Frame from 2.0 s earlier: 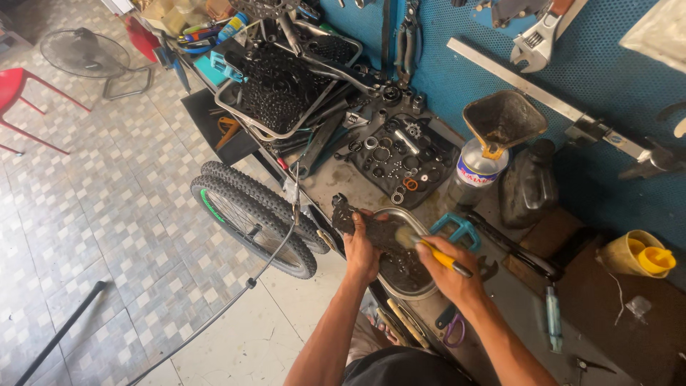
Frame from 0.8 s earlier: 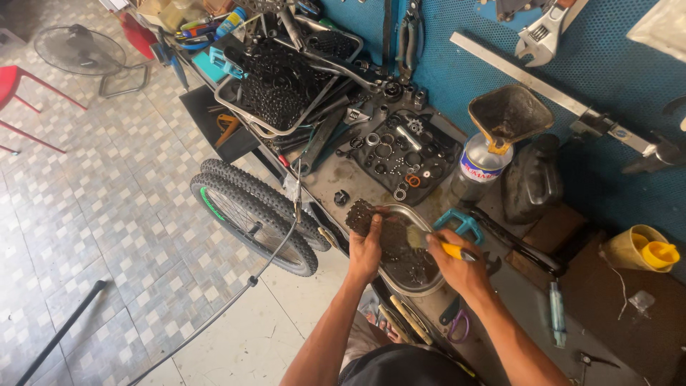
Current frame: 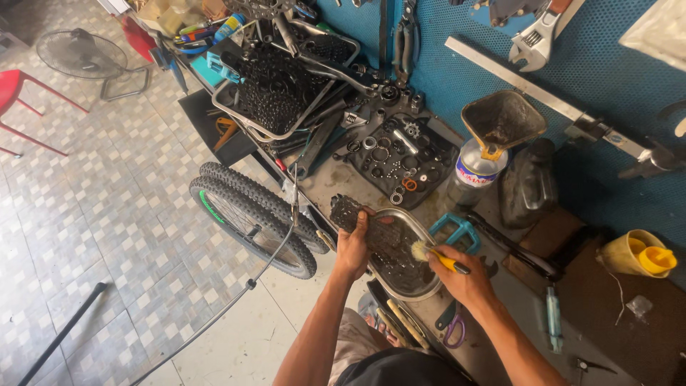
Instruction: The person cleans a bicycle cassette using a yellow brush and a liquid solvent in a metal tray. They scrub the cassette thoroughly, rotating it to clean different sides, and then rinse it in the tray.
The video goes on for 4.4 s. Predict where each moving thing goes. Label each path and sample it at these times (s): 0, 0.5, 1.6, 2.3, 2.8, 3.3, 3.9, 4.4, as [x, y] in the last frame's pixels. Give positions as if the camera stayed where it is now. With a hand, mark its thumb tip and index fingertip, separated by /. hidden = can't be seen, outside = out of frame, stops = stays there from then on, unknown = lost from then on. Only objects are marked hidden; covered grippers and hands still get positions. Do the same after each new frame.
yellow-handled paintbrush: [441, 259] [434, 252] [420, 251] [428, 252] [435, 262] [420, 251] [440, 259] [440, 266]
folded greasy bicycle chain: [367, 225] [374, 227] [373, 222] [381, 220] [377, 224] [377, 225] [381, 225] [381, 229]
left hand: [362, 215]/[372, 216] [374, 213]/[384, 213] [353, 211]/[380, 212] [360, 210]/[386, 211] [349, 208]/[376, 210] [352, 206]/[381, 209] [348, 205]/[375, 206] [351, 211]/[378, 216]
right hand: [430, 254]/[430, 248] [417, 247]/[416, 240] [407, 244]/[405, 241] [417, 246]/[411, 242] [418, 256]/[417, 249] [411, 250]/[408, 239] [424, 255]/[425, 248] [426, 261]/[431, 259]

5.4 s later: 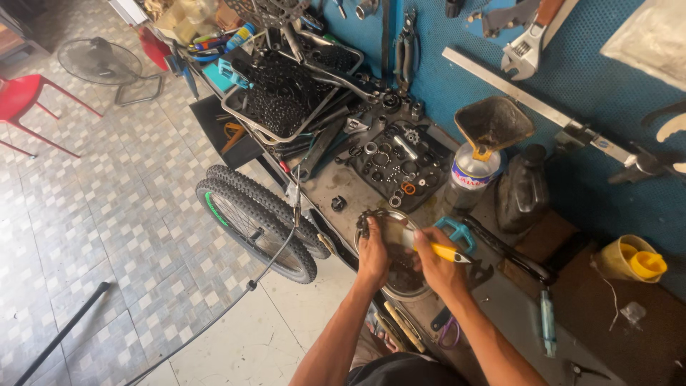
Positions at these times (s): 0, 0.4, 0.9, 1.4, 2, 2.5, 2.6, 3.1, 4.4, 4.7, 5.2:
yellow-handled paintbrush: [435, 249] [437, 248] [442, 255] [425, 247] [426, 250] [429, 252] [423, 255] [436, 258] [433, 264] [431, 262] [436, 274]
left hand: [370, 219]/[393, 225] [371, 219]/[390, 226] [357, 213]/[380, 217] [374, 217]/[384, 215] [378, 217]/[390, 217] [378, 213]/[388, 216] [378, 212]/[389, 215] [367, 208]/[381, 212] [371, 207]/[385, 210] [369, 207]/[382, 210] [360, 203]/[376, 210]
right hand: [418, 235]/[413, 239] [419, 234]/[414, 240] [427, 249]/[425, 251] [407, 242]/[409, 233] [411, 243]/[412, 236] [413, 248]/[414, 241] [413, 249]/[414, 241] [418, 252]/[419, 245] [419, 254]/[416, 251] [419, 258]/[419, 254] [425, 280]/[427, 259]

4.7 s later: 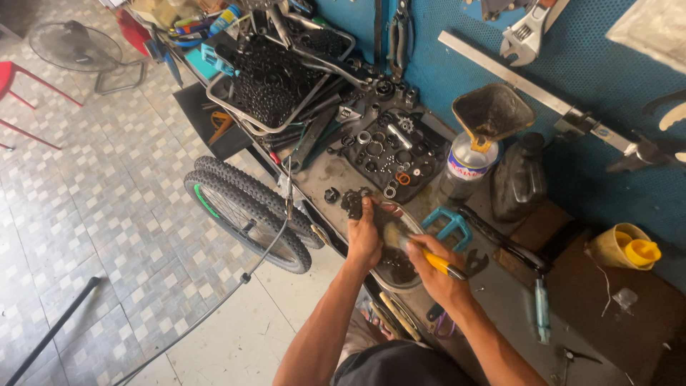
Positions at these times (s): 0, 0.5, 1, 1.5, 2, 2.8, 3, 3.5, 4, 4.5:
yellow-handled paintbrush: [427, 254] [432, 265] [430, 235] [430, 234] [435, 239] [440, 246] [428, 259] [416, 274] stops
folded greasy bicycle chain: [376, 219] [372, 220] [381, 220] [380, 217] [379, 215] [379, 217] [376, 216] [389, 222] [390, 226] [392, 216]
left hand: [363, 198]/[376, 201] [355, 194]/[370, 201] [373, 198]/[388, 203] [370, 202]/[386, 206] [369, 199]/[383, 204] [367, 195]/[383, 199] [366, 189]/[380, 193] [403, 223]/[409, 216] [394, 240]/[403, 237] [395, 236]/[405, 228]
right hand: [414, 249]/[414, 245] [421, 271]/[422, 249] [418, 224]/[414, 234] [419, 218]/[414, 226] [423, 217]/[417, 226] [429, 231]/[424, 236] [418, 257]/[422, 248] [410, 227]/[409, 199] [403, 213]/[401, 205] [410, 215]/[408, 204]

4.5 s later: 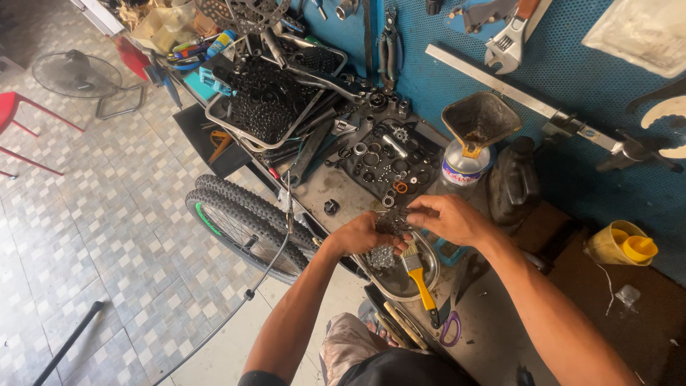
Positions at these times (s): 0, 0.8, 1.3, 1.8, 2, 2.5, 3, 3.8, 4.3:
yellow-handled paintbrush: [419, 282] [419, 282] [417, 282] [426, 272] [430, 275] [412, 276] [394, 269] [410, 285] [397, 270]
folded greasy bicycle chain: [391, 224] [404, 221] [388, 226] [390, 231] [392, 237] [397, 230] [395, 241] stops
left hand: [396, 244]/[406, 236] [400, 240]/[404, 236] [383, 237]/[380, 238] [379, 240]/[378, 241] [382, 242]/[380, 243] [385, 238]/[383, 237] [392, 239]/[388, 239] [390, 246]/[390, 246] [386, 244]/[387, 244]
right hand: [409, 222]/[406, 212] [426, 218]/[427, 215] [440, 297]/[410, 282] [419, 287]/[418, 273] [419, 275]/[426, 265] [402, 272]/[416, 261] [398, 277]/[413, 265] stops

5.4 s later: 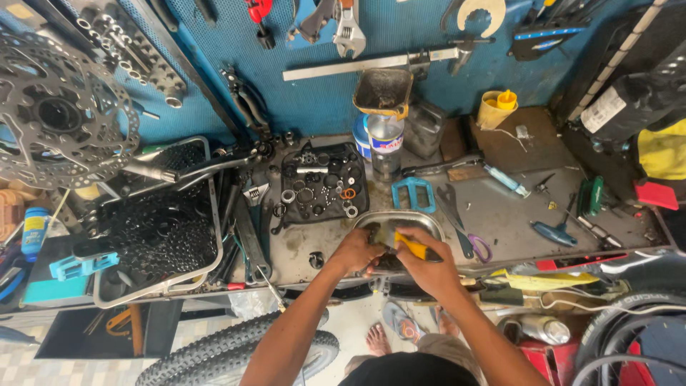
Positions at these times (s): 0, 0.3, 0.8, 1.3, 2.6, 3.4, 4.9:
yellow-handled paintbrush: [408, 243] [432, 243] [420, 237] [423, 235] [438, 230] [434, 241] [433, 241]
left hand: [380, 249]/[377, 251] [371, 247]/[367, 249] [383, 243]/[374, 249] [386, 245]/[380, 248] [383, 244]/[375, 249] [385, 236]/[379, 238] [381, 244]/[372, 250]
right hand: [406, 246]/[406, 232] [427, 248]/[428, 234] [413, 242]/[414, 228] [412, 240]/[412, 228] [423, 223]/[420, 224] [424, 231]/[423, 234] [422, 234]/[430, 238]

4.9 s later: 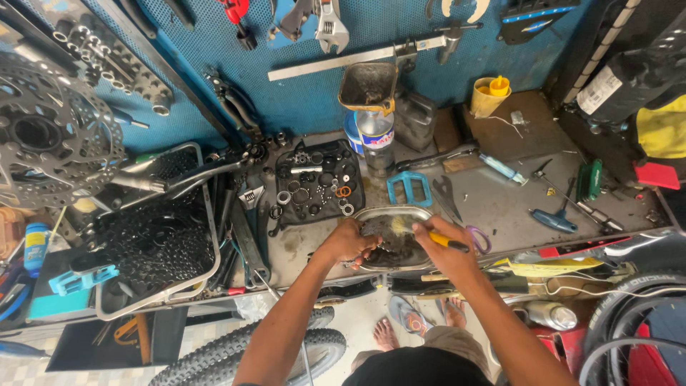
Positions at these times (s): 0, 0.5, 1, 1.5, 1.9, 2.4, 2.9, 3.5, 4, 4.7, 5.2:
left hand: [379, 240]/[371, 247] [380, 239]/[373, 247] [374, 236]/[367, 241] [379, 238]/[374, 238] [377, 239]/[373, 236] [381, 245]/[372, 248] [383, 248]/[379, 243] [388, 249]/[381, 245] [383, 249]/[377, 243] [382, 239]/[377, 236] [378, 237]/[376, 232]
right hand: [420, 228]/[428, 231] [421, 228]/[432, 232] [426, 234]/[428, 231] [419, 221]/[412, 228] [414, 232]/[412, 235] [408, 231]/[406, 230] [410, 222]/[407, 228] [413, 218]/[408, 223] [423, 212]/[419, 219] [412, 215]/[408, 219] [418, 226]/[417, 227]

